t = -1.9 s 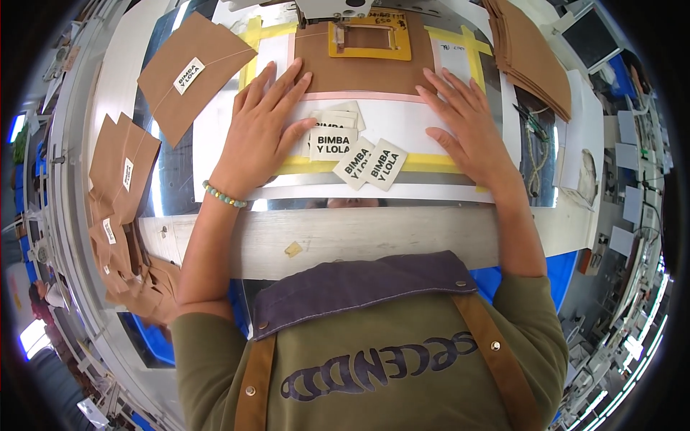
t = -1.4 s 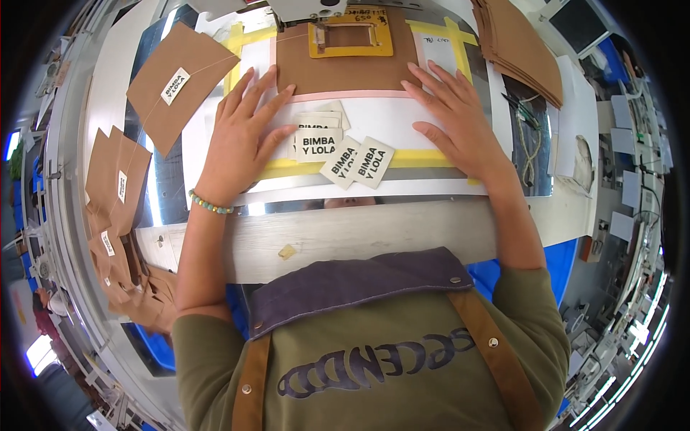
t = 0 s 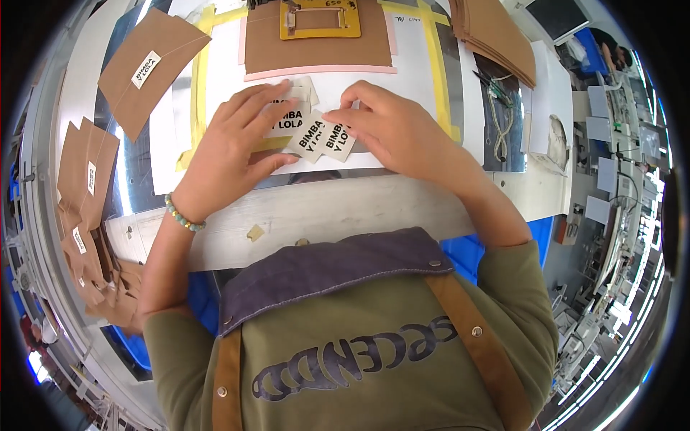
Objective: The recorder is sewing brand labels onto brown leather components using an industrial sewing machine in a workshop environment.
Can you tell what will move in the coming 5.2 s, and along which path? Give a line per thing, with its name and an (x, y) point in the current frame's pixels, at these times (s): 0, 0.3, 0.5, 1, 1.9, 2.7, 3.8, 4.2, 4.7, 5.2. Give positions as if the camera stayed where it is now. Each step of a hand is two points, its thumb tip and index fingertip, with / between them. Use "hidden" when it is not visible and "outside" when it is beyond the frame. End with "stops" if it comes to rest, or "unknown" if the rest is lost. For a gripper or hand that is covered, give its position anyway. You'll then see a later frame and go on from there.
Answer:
white Bimba y Lola label: (339, 138) (334, 118) (326, 108) (327, 15) (318, 18) (316, 17) outside outside (287, 15) (283, 15)
left hand: (283, 159)/(296, 102) (297, 132)/(302, 83) (303, 109)/(307, 86) (278, 65)/(279, 44) (291, 51)/(299, 27) (273, 53)/(281, 25) (202, 270)/(216, 237) (259, 62)/(271, 30) (271, 49)/(287, 28) (272, 52)/(289, 29)
right hand: (348, 140)/(339, 125) (350, 114)/(350, 105) (335, 99)/(336, 93) (338, 8)/(338, 4) (348, 31)/(322, 22) (341, 31)/(309, 30) (404, 10)/outside (424, 4)/outside (415, 10)/outside (412, 12)/(404, 3)

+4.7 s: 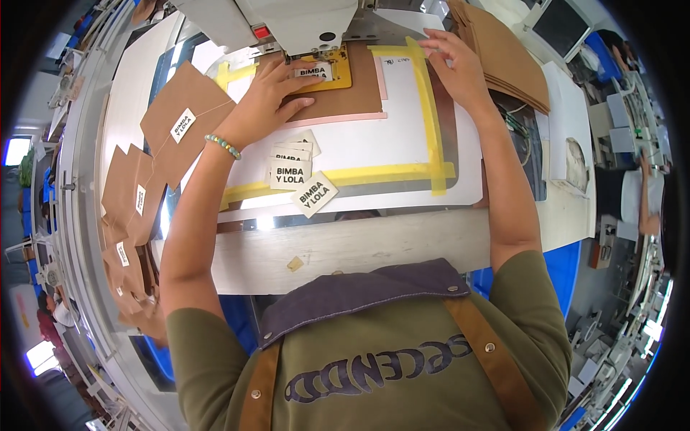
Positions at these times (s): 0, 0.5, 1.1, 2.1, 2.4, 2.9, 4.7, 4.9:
brown leather panel: (323, 88) (323, 88) (323, 88) (343, 85) (347, 83) (342, 85) (216, 97) (216, 97)
white Bimba y Lola label: (314, 73) (311, 72) (315, 59) (213, 95) stops
white Bimba y Lola label: (315, 194) (315, 194) (315, 194) (315, 194) (315, 194) (315, 194) (346, 223) (357, 217)
small pile of white brand labels: (292, 167) (292, 167) (292, 167) (292, 167) (292, 167) (292, 167) (330, 160) (347, 174)
left hand: (304, 99)/(317, 79) (305, 101)/(318, 80) (304, 80)/(316, 62) (295, 107)/(304, 91) (291, 114)/(297, 88) (300, 115)/(303, 86) (353, 230)/(356, 148) (363, 227)/(377, 160)
right hand: (428, 52)/(421, 42) (425, 54)/(418, 45) (425, 57)/(419, 49) (392, 125)/(393, 100) (396, 122)/(396, 96) (394, 116)/(400, 101) (496, 76)/(497, 69) (496, 75)/(497, 70)

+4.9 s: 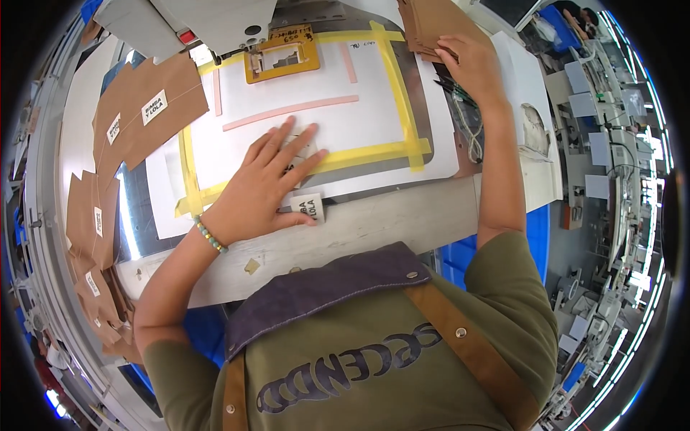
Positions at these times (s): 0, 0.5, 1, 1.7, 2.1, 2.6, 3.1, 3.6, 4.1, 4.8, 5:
white Bimba y Lola label: (307, 209) (323, 197) stops
small pile of white brand labels: (293, 167) (316, 150) (308, 153) stops
brown leather panel: (444, 24) (445, 23) (369, 43) (307, 66) (278, 70) (279, 75) (277, 75) (272, 75) (274, 75) (276, 76) (278, 80)
left hand: (315, 218)/(320, 148) (315, 169)/(330, 128) (312, 113)/(325, 93) (267, 119)/(270, 113) (231, 130)/(238, 107) (239, 148)/(237, 109) (237, 150)/(238, 115) (238, 150)/(236, 106) (236, 148)/(233, 113) stops
right hand: (440, 48)/(441, 43) (447, 45)/(444, 38) (357, 90)/(349, 83) (353, 100)/(341, 90) (350, 103)/(342, 78) (353, 116)/(348, 73) (351, 123)/(341, 83) (355, 122)/(341, 81) (351, 126)/(338, 84) (352, 125)/(338, 93) (351, 123)/(337, 92)

